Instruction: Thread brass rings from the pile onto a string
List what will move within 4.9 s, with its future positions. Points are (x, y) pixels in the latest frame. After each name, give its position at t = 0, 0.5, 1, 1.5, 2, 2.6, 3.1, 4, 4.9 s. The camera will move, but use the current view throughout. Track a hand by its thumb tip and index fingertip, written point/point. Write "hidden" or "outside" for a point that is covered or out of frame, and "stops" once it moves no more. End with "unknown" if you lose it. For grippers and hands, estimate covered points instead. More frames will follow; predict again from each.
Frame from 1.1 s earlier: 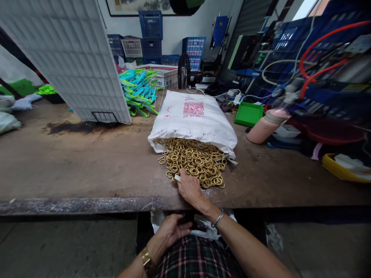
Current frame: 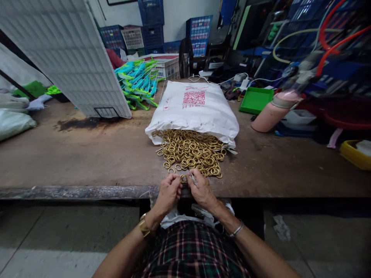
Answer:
small white-handled knife: (193, 178) (191, 178) (192, 177) (194, 178) (187, 184) (179, 176) (173, 172) (190, 174) (182, 183)
bunch of brass rings: (183, 178) (182, 176) (183, 178) (184, 182) (182, 182) (173, 188) (164, 190) (175, 180) (174, 181)
left hand: (183, 177)/(181, 180) (179, 170)/(176, 170) (182, 176)/(182, 182) (182, 180)/(182, 186) (182, 180)/(181, 186) (173, 189)/(177, 197) (165, 183)/(167, 185) (176, 179)/(175, 184) (175, 179)/(176, 187)
right hand: (188, 176)/(187, 176) (187, 177)/(185, 174) (185, 174)/(185, 177) (189, 177)/(188, 182) (190, 187)/(186, 185) (184, 178)/(180, 175) (180, 173)/(177, 171) (180, 174)/(184, 180) (183, 186)/(180, 188)

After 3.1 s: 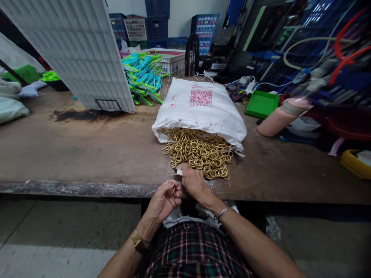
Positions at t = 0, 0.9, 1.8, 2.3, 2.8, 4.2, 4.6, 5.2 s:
small white-handled knife: (179, 171) (200, 175) (189, 183) (187, 180) (179, 172) (194, 177) (196, 174) (187, 183)
bunch of brass rings: (173, 190) (184, 180) (184, 182) (184, 191) (166, 198) (183, 184) stops
left hand: (175, 184)/(175, 185) (186, 180)/(184, 184) (185, 179)/(185, 188) (185, 191)/(184, 201) (169, 183)/(171, 183) (185, 178)/(184, 185) (183, 178)/(183, 185) (182, 179)/(181, 187)
right hand: (187, 173)/(183, 171) (190, 174)/(193, 181) (191, 186)/(187, 189) (190, 184)/(186, 181) (180, 173)/(181, 170) (186, 178)/(187, 184) (188, 176)/(187, 183) (190, 187)/(183, 185)

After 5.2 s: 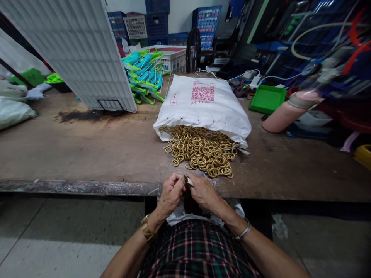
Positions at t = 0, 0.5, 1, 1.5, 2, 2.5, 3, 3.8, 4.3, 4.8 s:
small white-handled knife: (190, 181) (199, 169) (204, 163) (209, 166) (200, 177) (199, 173) (200, 172) (193, 180) (196, 172) (192, 170)
bunch of brass rings: (184, 181) (176, 195) (176, 194) (183, 189) (187, 178) (185, 181) (188, 182) (188, 179) (179, 194) (176, 191)
left hand: (184, 177)/(183, 185) (181, 177)/(182, 183) (182, 182)/(182, 184) (188, 174)/(188, 175) (191, 172)/(188, 178) (194, 177)/(194, 182) (192, 176)/(191, 182) (191, 177)/(189, 182) (185, 177)/(185, 184) (182, 178)/(183, 177)
right hand: (192, 185)/(186, 183) (201, 172)/(197, 166) (206, 164)/(206, 162) (203, 163)/(202, 168) (193, 174)/(193, 176) (192, 172)/(195, 181) (192, 172)/(195, 182) (196, 183)/(192, 181) (197, 173)/(195, 170) (197, 172)/(195, 169)

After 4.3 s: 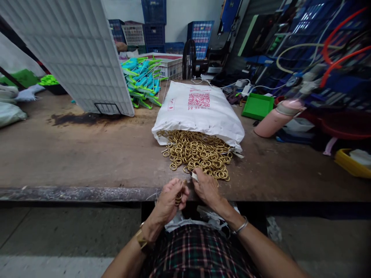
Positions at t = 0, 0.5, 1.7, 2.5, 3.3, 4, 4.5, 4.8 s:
small white-handled knife: (194, 176) (190, 174) (201, 172) (199, 173) (193, 179) (189, 173) (186, 170) (189, 172)
bunch of brass rings: (179, 198) (175, 196) (189, 180) (188, 181) (188, 178) (177, 193) (171, 190) (173, 187)
left hand: (184, 181)/(184, 188) (181, 182)/(182, 181) (192, 174)/(189, 179) (193, 177)/(191, 183) (190, 174)/(188, 182) (181, 179)/(181, 186) (174, 176)/(176, 180) (178, 173)/(176, 178)
right hand: (195, 177)/(193, 174) (195, 176)/(193, 173) (194, 172)/(196, 181) (193, 172)/(194, 179) (195, 182)/(189, 181) (192, 175)/(188, 171) stops

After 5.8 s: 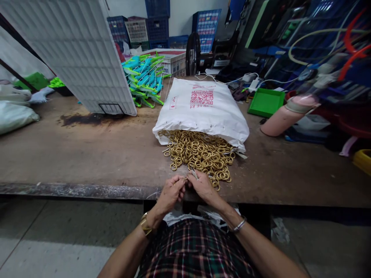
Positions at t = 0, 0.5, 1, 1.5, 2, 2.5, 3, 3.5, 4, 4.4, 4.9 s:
small white-handled knife: (194, 175) (197, 182) (195, 180) (183, 171) (184, 170) (194, 182) (199, 182) (203, 184) (193, 189) (203, 179) (203, 173)
bunch of brass rings: (184, 183) (190, 182) (188, 189) (170, 199) (169, 199) (181, 189) (188, 193) (188, 193) (189, 192) (188, 207) (181, 203)
left hand: (186, 178)/(186, 185) (190, 180)/(190, 184) (193, 187)/(192, 191) (173, 184)/(174, 187) (173, 185)/(171, 189) (183, 181)/(182, 185) (192, 185)/(190, 191) (190, 184)/(189, 191) (190, 189)/(187, 196) (192, 194)/(190, 203) (189, 190)/(191, 187)
right hand: (189, 175)/(189, 182) (195, 182)/(193, 186) (201, 186)/(197, 182) (187, 174)/(185, 169) (186, 172)/(186, 167) (187, 181)/(188, 184) (191, 182)/(194, 187) (197, 182)/(196, 188) (197, 196)/(190, 191) (207, 182)/(203, 179) (208, 175)/(207, 173)

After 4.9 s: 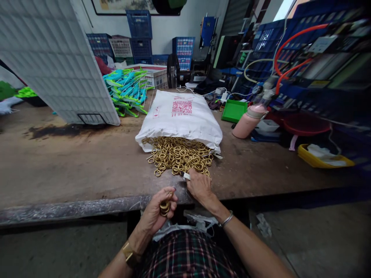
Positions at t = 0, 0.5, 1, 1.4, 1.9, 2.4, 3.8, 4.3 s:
small white-handled knife: (186, 176) (186, 176) (189, 178) (184, 183) (184, 180) (182, 185) (206, 189) (202, 188)
bunch of brass rings: (165, 207) (164, 205) (169, 195) (172, 188) (173, 190) (172, 190) hidden hidden
left hand: (171, 193)/(174, 190) (168, 189)/(167, 195) (174, 181)/(173, 182) (174, 181)/(175, 184) (175, 184)/(175, 187) (171, 184)/(171, 189) (174, 210)/(173, 207) (185, 217)/(187, 218)
right hand: (191, 178)/(190, 176) (191, 177)/(190, 176) (186, 178)/(185, 182) (176, 182)/(180, 191) (176, 181)/(178, 186) (178, 185)/(177, 190) (204, 189)/(204, 184) (201, 189)/(201, 185)

